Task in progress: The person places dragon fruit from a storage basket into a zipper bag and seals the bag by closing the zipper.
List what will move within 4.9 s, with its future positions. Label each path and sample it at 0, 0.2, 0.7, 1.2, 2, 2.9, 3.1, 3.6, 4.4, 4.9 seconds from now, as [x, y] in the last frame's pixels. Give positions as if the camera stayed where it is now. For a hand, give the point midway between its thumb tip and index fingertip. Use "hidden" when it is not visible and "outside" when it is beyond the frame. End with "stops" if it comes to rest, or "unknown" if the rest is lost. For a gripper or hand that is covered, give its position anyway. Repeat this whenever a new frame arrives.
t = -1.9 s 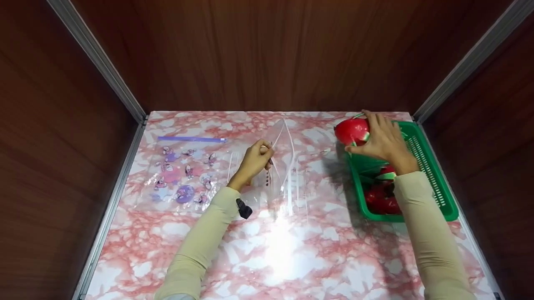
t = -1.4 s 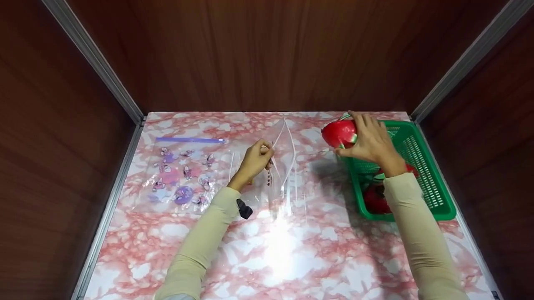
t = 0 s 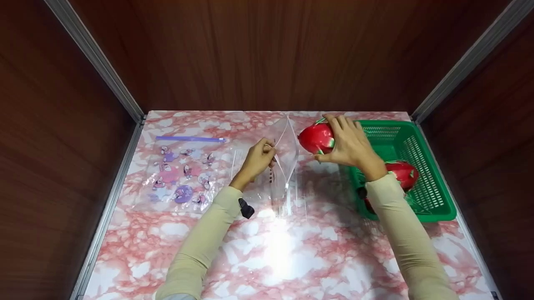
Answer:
clear zipper bag with pale pink zipper: [270, 164] [270, 164] [271, 164] [267, 165] [265, 165] [262, 163] [262, 164] [263, 164] [252, 162] [250, 164]
red dragon fruit: [319, 138] [315, 139] [309, 143] [305, 148] [300, 154] [300, 149] [299, 148] [298, 153] [298, 160] [296, 163]
left hand: [279, 146] [279, 146] [281, 146] [284, 147] [285, 148] [283, 148] [282, 147] [284, 148] [290, 151] [290, 153]
right hand: [323, 135] [320, 136] [313, 139] [308, 145] [300, 149] [304, 143] [303, 143] [299, 149] [295, 159] [293, 161]

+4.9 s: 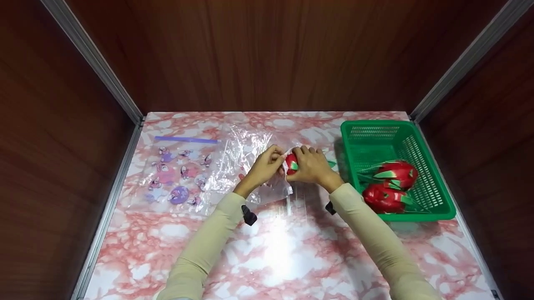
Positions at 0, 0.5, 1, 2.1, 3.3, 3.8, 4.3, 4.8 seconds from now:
red dragon fruit: [295, 163] [295, 164] [294, 164] [291, 163] [289, 164] [289, 164] [286, 164] [283, 164]
right hand: [293, 162] [293, 164] [293, 162] [297, 161] [306, 164] [305, 164] [301, 163] [298, 165]

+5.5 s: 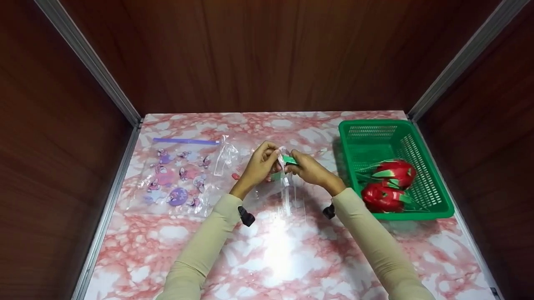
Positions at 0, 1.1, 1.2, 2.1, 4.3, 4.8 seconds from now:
clear zipper bag with pale pink zipper: [255, 168] [252, 158] [252, 157] [256, 149] [272, 154] [277, 155]
red dragon fruit: [278, 166] [278, 155] [278, 155] [271, 145] hidden [270, 146]
left hand: [284, 148] [284, 147] [285, 147] [291, 151] [296, 154] [291, 145]
right hand: [291, 164] [294, 153] stops

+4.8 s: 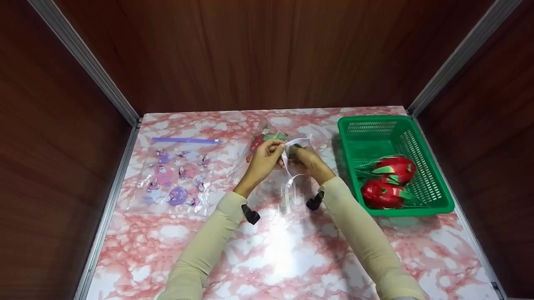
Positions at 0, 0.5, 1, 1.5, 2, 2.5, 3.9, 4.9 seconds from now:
red dragon fruit: [269, 144] [281, 147] stops
red dragon fruit: [395, 169] [395, 169] [395, 169] [395, 169] [395, 169] [395, 169] [395, 169] [387, 162]
left hand: [290, 143] [286, 136] [283, 131] [281, 131] stops
right hand: [292, 149] [298, 152] [310, 142] [326, 135] [353, 131] [377, 134] [404, 158] [395, 155]

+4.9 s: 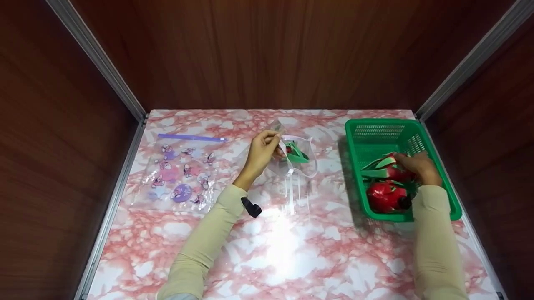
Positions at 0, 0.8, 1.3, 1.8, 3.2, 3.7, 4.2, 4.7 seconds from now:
red dragon fruit: [395, 167] [395, 166] [395, 161] [395, 158] [401, 151] [405, 147] [403, 143] [401, 140]
right hand: [403, 159] [405, 155] [399, 151] [410, 145] [416, 138] [416, 133] [414, 130] [413, 128]

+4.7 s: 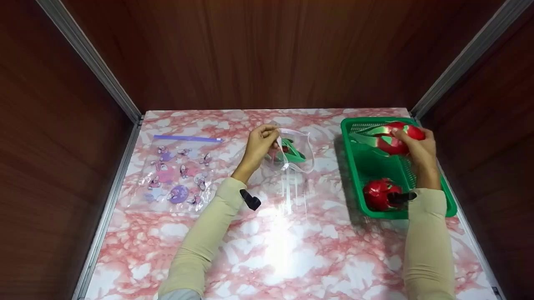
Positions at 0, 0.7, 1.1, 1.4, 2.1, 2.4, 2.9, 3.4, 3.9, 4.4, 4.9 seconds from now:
red dragon fruit: [395, 138] [386, 136] [379, 136] [373, 136] [367, 137] [363, 137] [358, 138] [345, 141] [333, 145] [322, 147] [315, 148]
right hand: [408, 126] [401, 123] [393, 123] [389, 122] [380, 122] [377, 122] [370, 123] [355, 126] [343, 130] [331, 135] [321, 138]

